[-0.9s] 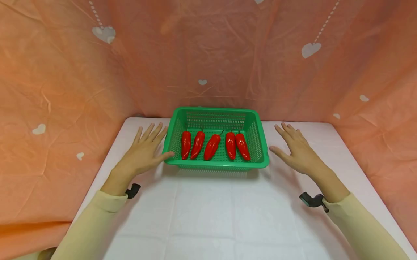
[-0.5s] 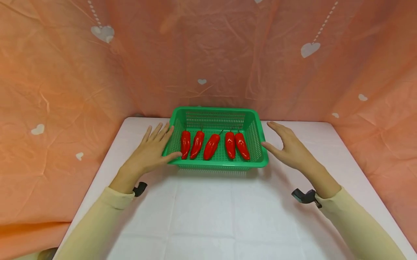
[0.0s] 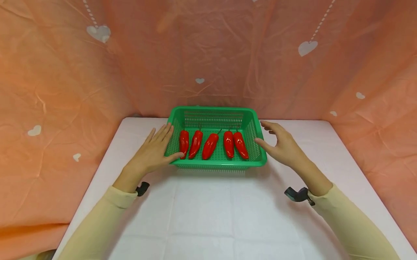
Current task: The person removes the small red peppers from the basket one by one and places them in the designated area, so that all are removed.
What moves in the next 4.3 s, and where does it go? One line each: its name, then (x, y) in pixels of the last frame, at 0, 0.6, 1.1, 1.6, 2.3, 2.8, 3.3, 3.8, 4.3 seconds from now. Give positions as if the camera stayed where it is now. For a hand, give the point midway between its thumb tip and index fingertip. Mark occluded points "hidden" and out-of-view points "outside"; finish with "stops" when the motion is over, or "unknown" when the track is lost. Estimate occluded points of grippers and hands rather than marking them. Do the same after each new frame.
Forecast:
right hand: (256, 131) (238, 133) (229, 135) (224, 138) (225, 139) (226, 143) (224, 143) (223, 144) (222, 148)

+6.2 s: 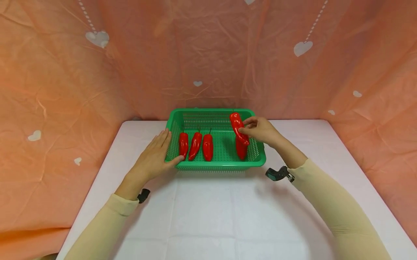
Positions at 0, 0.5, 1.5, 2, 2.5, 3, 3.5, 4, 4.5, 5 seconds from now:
small red pepper: (238, 129) (262, 125) (274, 140) (272, 146) (272, 148) (273, 148) (274, 147) (275, 152) stops
right hand: (239, 128) (262, 125) (274, 140) (273, 146) (272, 148) (272, 148) (275, 145) (274, 138) (268, 132) (257, 130)

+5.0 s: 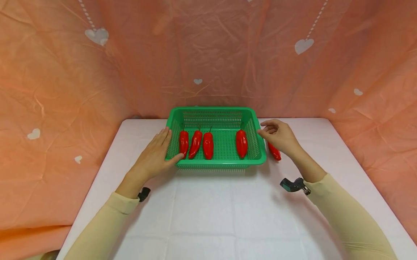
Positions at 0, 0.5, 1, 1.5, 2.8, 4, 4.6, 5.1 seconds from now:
small red pepper: (242, 144) (242, 144) (242, 144) (242, 144) (241, 145) (234, 145) stops
right hand: (257, 129) (244, 129) (238, 130) (236, 132) (232, 131) (230, 136) (229, 141) (228, 143)

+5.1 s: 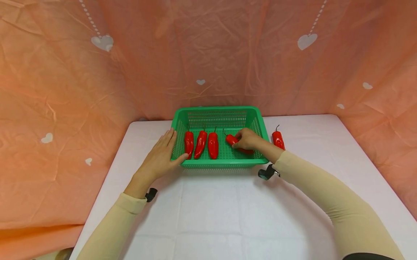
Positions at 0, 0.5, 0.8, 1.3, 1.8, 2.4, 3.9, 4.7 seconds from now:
small red pepper: (238, 144) (235, 141) (235, 137) (248, 124) (266, 119) (283, 127) (289, 144) (289, 144)
right hand: (232, 142) (229, 138) (229, 133) (245, 117) (264, 113) (282, 119) (290, 139) (290, 140)

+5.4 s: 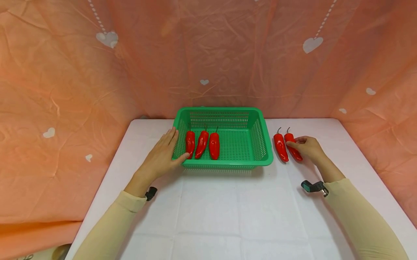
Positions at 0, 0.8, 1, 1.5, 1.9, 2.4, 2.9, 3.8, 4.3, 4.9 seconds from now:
right hand: (291, 142) (291, 136) (289, 133) (280, 126) (266, 124) (247, 128) (231, 131) (214, 135) (211, 136) (213, 140)

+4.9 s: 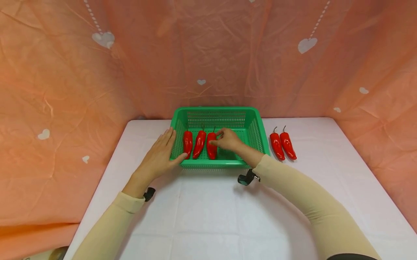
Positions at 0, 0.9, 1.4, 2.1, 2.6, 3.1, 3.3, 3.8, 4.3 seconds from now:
small red pepper: (212, 146) (211, 145) (211, 145) (209, 140) (207, 134) (217, 126) (225, 124) (248, 122) (273, 124)
right hand: (211, 139) (211, 146) (211, 150) (209, 142) (208, 135) (217, 127) (224, 125) (249, 124) (273, 124)

